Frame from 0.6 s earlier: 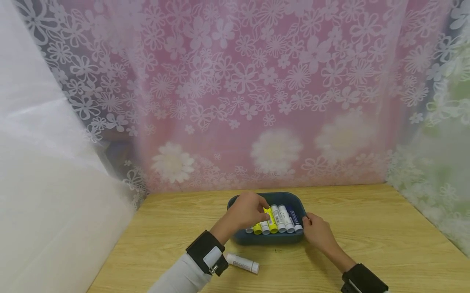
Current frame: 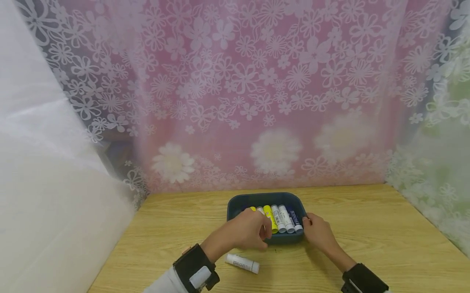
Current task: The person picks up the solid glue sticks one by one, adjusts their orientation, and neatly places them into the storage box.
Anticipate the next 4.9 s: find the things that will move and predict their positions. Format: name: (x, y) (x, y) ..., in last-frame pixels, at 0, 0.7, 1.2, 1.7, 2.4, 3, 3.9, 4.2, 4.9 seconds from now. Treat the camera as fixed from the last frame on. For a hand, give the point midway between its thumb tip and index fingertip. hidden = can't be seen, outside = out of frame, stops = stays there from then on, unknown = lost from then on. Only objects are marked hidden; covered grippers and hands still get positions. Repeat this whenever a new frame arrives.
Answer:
white glue stick: (243, 263) (243, 263) (244, 263) (244, 263) (256, 257) (269, 234) (268, 228) (268, 228) (269, 220)
left hand: (270, 244) (255, 264) (244, 263) (244, 263) (255, 260) (270, 242) (272, 232) (272, 231) (273, 225)
right hand: (307, 222) (307, 222) (307, 222) (306, 222) (305, 219) (306, 219) (306, 220) (307, 211) (283, 212)

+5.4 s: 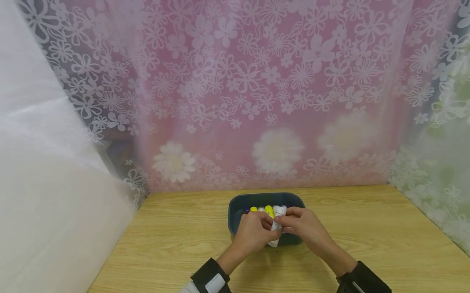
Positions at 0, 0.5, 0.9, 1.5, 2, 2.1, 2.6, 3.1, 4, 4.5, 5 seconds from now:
white glue stick: (277, 227) (278, 229) (276, 228) (279, 216) (279, 216) (279, 217) (279, 230) (278, 238) (275, 225) (274, 225) (271, 219)
left hand: (282, 229) (282, 230) (280, 230) (276, 218) (277, 220) (277, 221) (274, 222) (275, 223) (277, 217) (278, 218) (274, 213)
right hand: (279, 217) (279, 219) (279, 219) (287, 208) (287, 209) (286, 211) (284, 229) (282, 239) (276, 228) (276, 228) (276, 222)

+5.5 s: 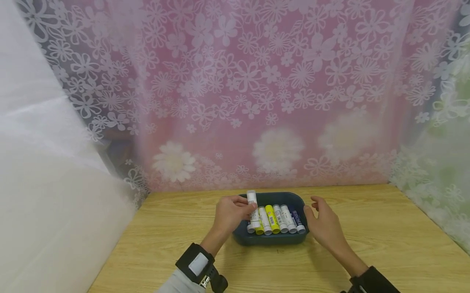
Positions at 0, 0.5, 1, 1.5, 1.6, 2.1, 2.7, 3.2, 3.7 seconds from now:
white glue stick: (253, 209) (248, 206) (242, 205) (243, 215) (244, 217) (244, 220) stops
left hand: (258, 204) (251, 202) (246, 203) (247, 213) stops
right hand: (310, 202) (311, 215) stops

